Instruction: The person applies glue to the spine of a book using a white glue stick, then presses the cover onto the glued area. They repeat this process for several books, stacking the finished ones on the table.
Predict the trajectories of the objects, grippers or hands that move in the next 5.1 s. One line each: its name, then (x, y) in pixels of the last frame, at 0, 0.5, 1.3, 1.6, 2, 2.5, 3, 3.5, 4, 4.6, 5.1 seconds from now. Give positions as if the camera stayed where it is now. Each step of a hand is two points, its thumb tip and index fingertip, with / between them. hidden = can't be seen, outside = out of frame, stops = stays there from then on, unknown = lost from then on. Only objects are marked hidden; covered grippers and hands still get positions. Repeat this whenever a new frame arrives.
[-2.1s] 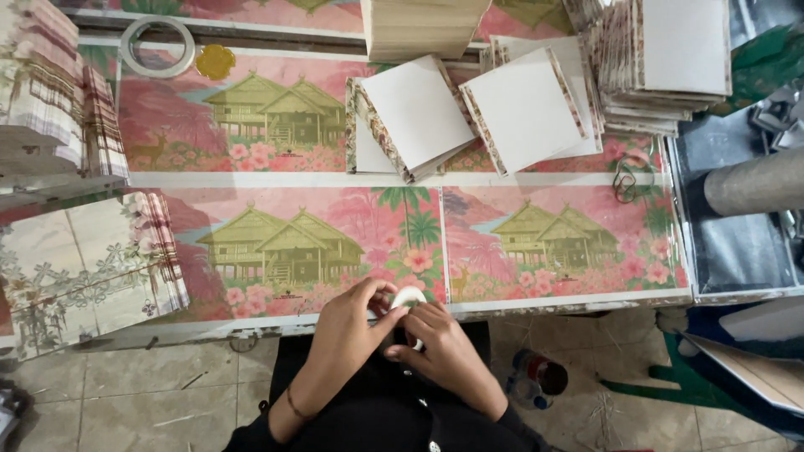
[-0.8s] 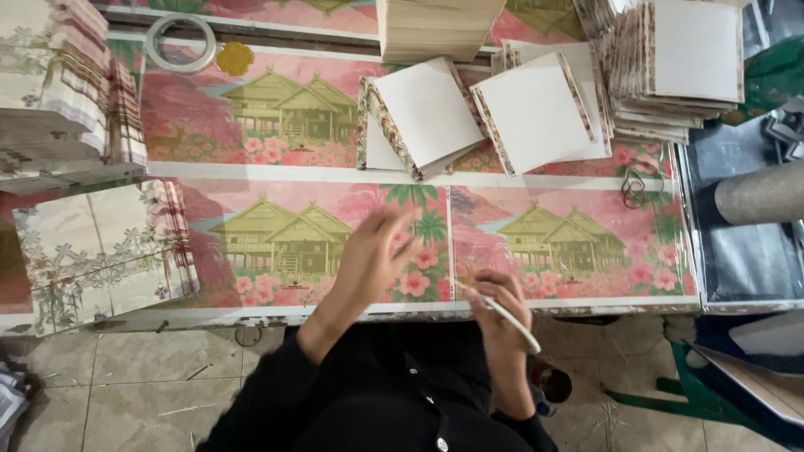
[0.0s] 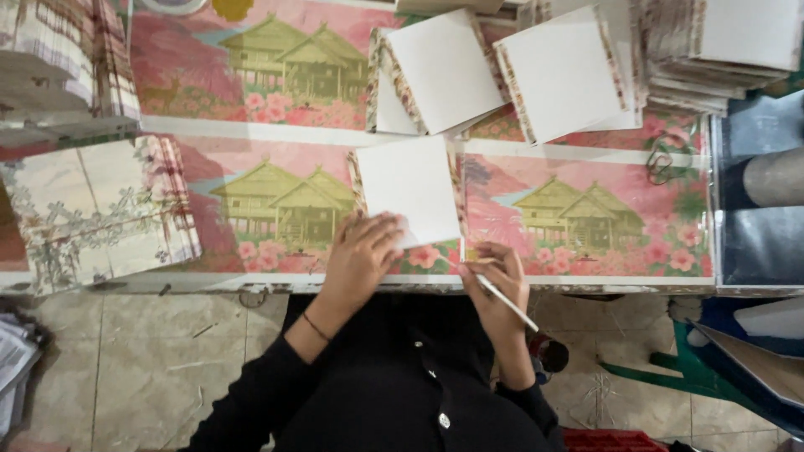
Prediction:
white tape roll: (506, 303) (465, 301) (445, 295) (445, 294) (448, 293) (518, 277) (521, 279) (488, 308) (443, 299) (460, 302) (461, 292)
white card with floral edges: (408, 193) (417, 213) (414, 211) (415, 211) (415, 209) (418, 211) (419, 210) (432, 217) (446, 209) stops
left hand: (403, 249)/(404, 233) (382, 257)/(377, 252) (378, 268)/(375, 263) (377, 268)/(374, 262) (380, 273)/(372, 262) (381, 272)/(370, 262) (383, 270)/(371, 261) (368, 253)/(359, 239) (406, 261)/(400, 248) (397, 268)/(394, 251) (404, 270)/(398, 263)
right hand: (458, 268)/(463, 265) (415, 274)/(419, 271) (396, 271)/(402, 271) (396, 270)/(402, 270) (401, 270)/(405, 263) (474, 252)/(483, 249) (479, 253)/(487, 249) (455, 289)/(461, 292) (405, 284)/(407, 266) (417, 269)/(422, 266) (422, 265)/(427, 265)

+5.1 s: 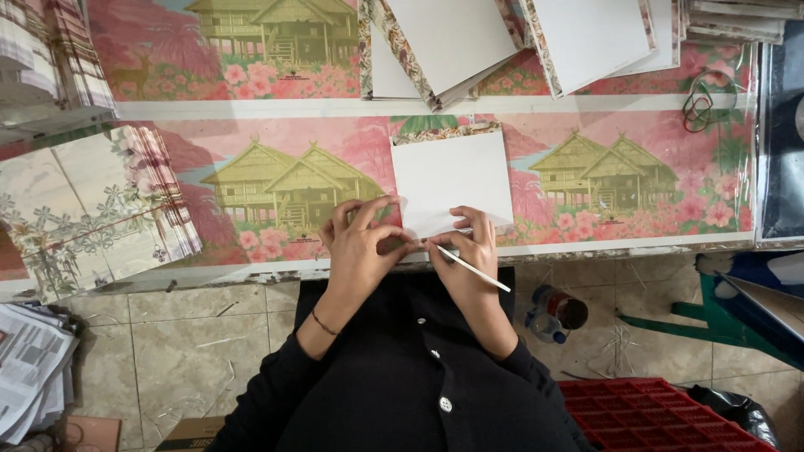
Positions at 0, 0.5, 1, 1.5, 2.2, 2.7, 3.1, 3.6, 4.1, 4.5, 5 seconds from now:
white tape roll: (474, 269) (566, 259) (544, 258) (474, 279) (464, 280) (461, 283) (491, 300) (487, 279) (485, 271) (487, 270) (516, 258)
left hand: (411, 249)/(404, 242) (409, 250)/(402, 241) (406, 244)/(398, 236) (419, 245)/(417, 230) (414, 219)/(413, 206) (412, 230)/(412, 201) (414, 246)/(414, 208) (417, 252)/(417, 211) (423, 251)/(416, 211) stops
right hand: (430, 243)/(435, 242) (511, 229)/(520, 228) (507, 231)/(513, 233) (444, 266)/(443, 258) (423, 245)/(429, 242) (412, 266)/(416, 248) (441, 267)/(447, 254) (439, 249)/(445, 247) (439, 244)/(446, 244) (440, 246)/(445, 245) (465, 238)/(471, 235)

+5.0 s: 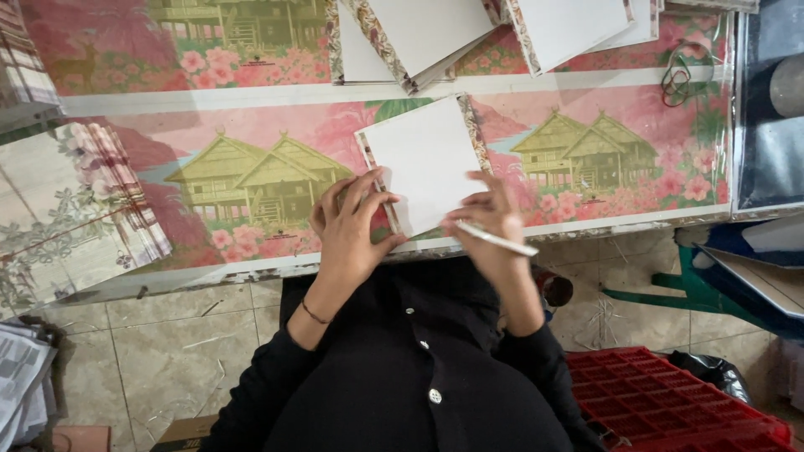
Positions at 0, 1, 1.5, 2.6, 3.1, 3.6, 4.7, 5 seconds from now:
white tape roll: (496, 239) (502, 254) (434, 265) (458, 245) (498, 207) (523, 173) (468, 226) (475, 234)
white card with floral edges: (423, 164) (425, 168) (389, 162) (388, 161) (387, 163) (390, 162) (355, 164) (354, 165)
left hand: (404, 240)/(393, 203) (360, 213)/(340, 184) (384, 232)/(371, 219) (398, 245)/(374, 226) (391, 248)/(372, 231) (395, 248)/(373, 230) (377, 219)/(357, 186) (410, 214)/(400, 180)
right hand: (444, 221)/(451, 218) (465, 237)/(471, 237) (387, 255)/(388, 229) (402, 228)/(408, 226) (444, 196)/(445, 194) (480, 161)/(481, 153) (425, 212)/(434, 213) (431, 212)/(431, 210)

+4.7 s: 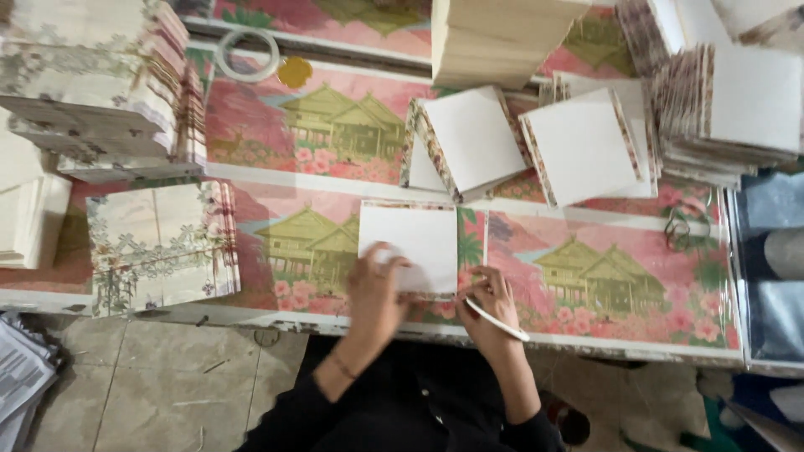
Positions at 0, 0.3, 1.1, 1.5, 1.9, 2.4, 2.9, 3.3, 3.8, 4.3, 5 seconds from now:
white tape roll: (495, 320) (502, 327) (520, 179) (461, 55) (569, 329) (699, 374) (543, 391) (595, 344) (639, 214) (591, 318) (489, 340)
white card with floral edges: (408, 249) (407, 250) (407, 248) (409, 251) (409, 249) (415, 244) (460, 322) (512, 273) (620, 129) (632, 157) (632, 157)
white card with floral edges: (472, 141) (472, 141) (472, 141) (472, 141) (472, 141) (472, 141) (472, 141) (472, 141) (472, 141) (479, 146) (442, 258)
left hand: (416, 298)/(406, 266) (445, 300)/(443, 268) (444, 289)/(435, 256) (385, 273)/(378, 250) (373, 268)/(372, 254) (414, 294)/(412, 262) (436, 357)/(460, 349) (430, 319)/(443, 303) (432, 282)/(444, 266) (468, 202)/(467, 174) (408, 305)/(411, 292)
right hand: (458, 301)/(466, 303) (465, 300)/(465, 299) (440, 131)/(496, 44) (347, 5)/outside (418, 236)/(441, 178) (663, 320)/(646, 307) (502, 349)/(535, 322) (560, 323)/(575, 280) (626, 174)/(627, 181) (572, 275)/(574, 264) (443, 305)/(448, 300)

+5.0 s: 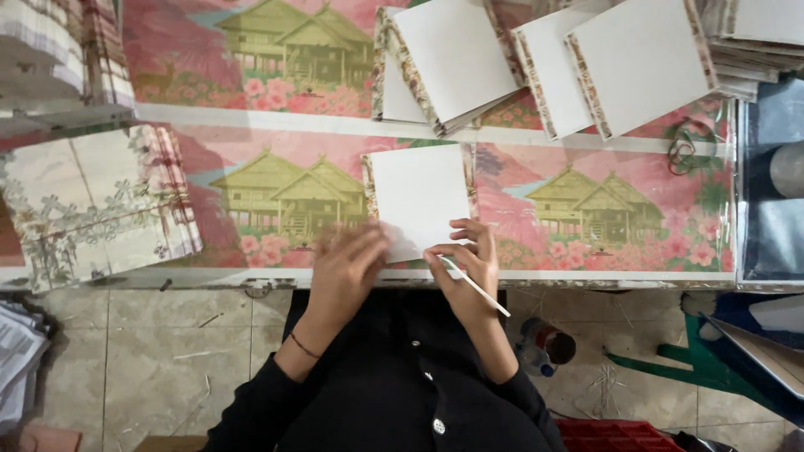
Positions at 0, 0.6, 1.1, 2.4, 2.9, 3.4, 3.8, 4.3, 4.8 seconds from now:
white tape roll: (476, 286) (436, 287) (440, 293) (437, 285) (440, 287) (535, 273) (525, 271) (471, 311) (439, 296)
white card with floral edges: (421, 201) (424, 201) (423, 202) (423, 199) (424, 199) (421, 201) (419, 201) (423, 219) (433, 199)
left hand: (388, 254)/(390, 240) (374, 256)/(366, 246) (379, 263)/(368, 248) (376, 249)/(375, 245) (382, 256)/(376, 247) (381, 260)/(371, 248) (381, 258)/(371, 247) (356, 245)/(352, 227) (395, 248)/(390, 243)
right hand: (426, 252)/(430, 247) (389, 263)/(394, 263) (393, 262)/(393, 259) (393, 259)/(394, 255) (395, 259)/(394, 253) (487, 242)/(496, 239) (487, 244)/(492, 240) (441, 291)/(443, 290) (401, 274)/(403, 266)

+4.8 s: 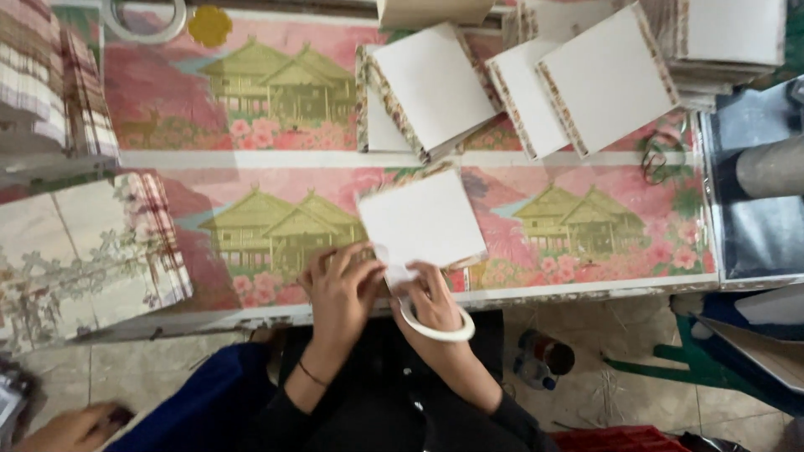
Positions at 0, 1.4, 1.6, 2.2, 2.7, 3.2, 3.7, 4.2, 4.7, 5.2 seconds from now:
white tape roll: (436, 320) (448, 301) (447, 301) (447, 300) (535, 278) (526, 277) (464, 336) (449, 328) (441, 319) (454, 322)
white card with floral edges: (422, 223) (421, 221) (421, 223) (421, 218) (422, 222) (421, 222) (418, 252) (416, 250) (418, 229) (432, 228)
left hand: (389, 275)/(383, 270) (390, 286)/(386, 277) (394, 285)/(386, 278) (396, 285)/(387, 278) (394, 289)/(379, 273) (396, 289)/(377, 272) (352, 279)/(338, 249) (422, 300)/(426, 277) (383, 255)/(388, 247) (383, 270)/(386, 250)
right hand: (397, 301)/(398, 293) (399, 283)/(409, 283) (400, 283)/(408, 283) (402, 284)/(407, 283) (483, 260)/(491, 258) (486, 259)/(492, 255) (436, 324)/(437, 316) (417, 317)/(425, 307) (407, 287)/(413, 276) (410, 304)/(415, 277)

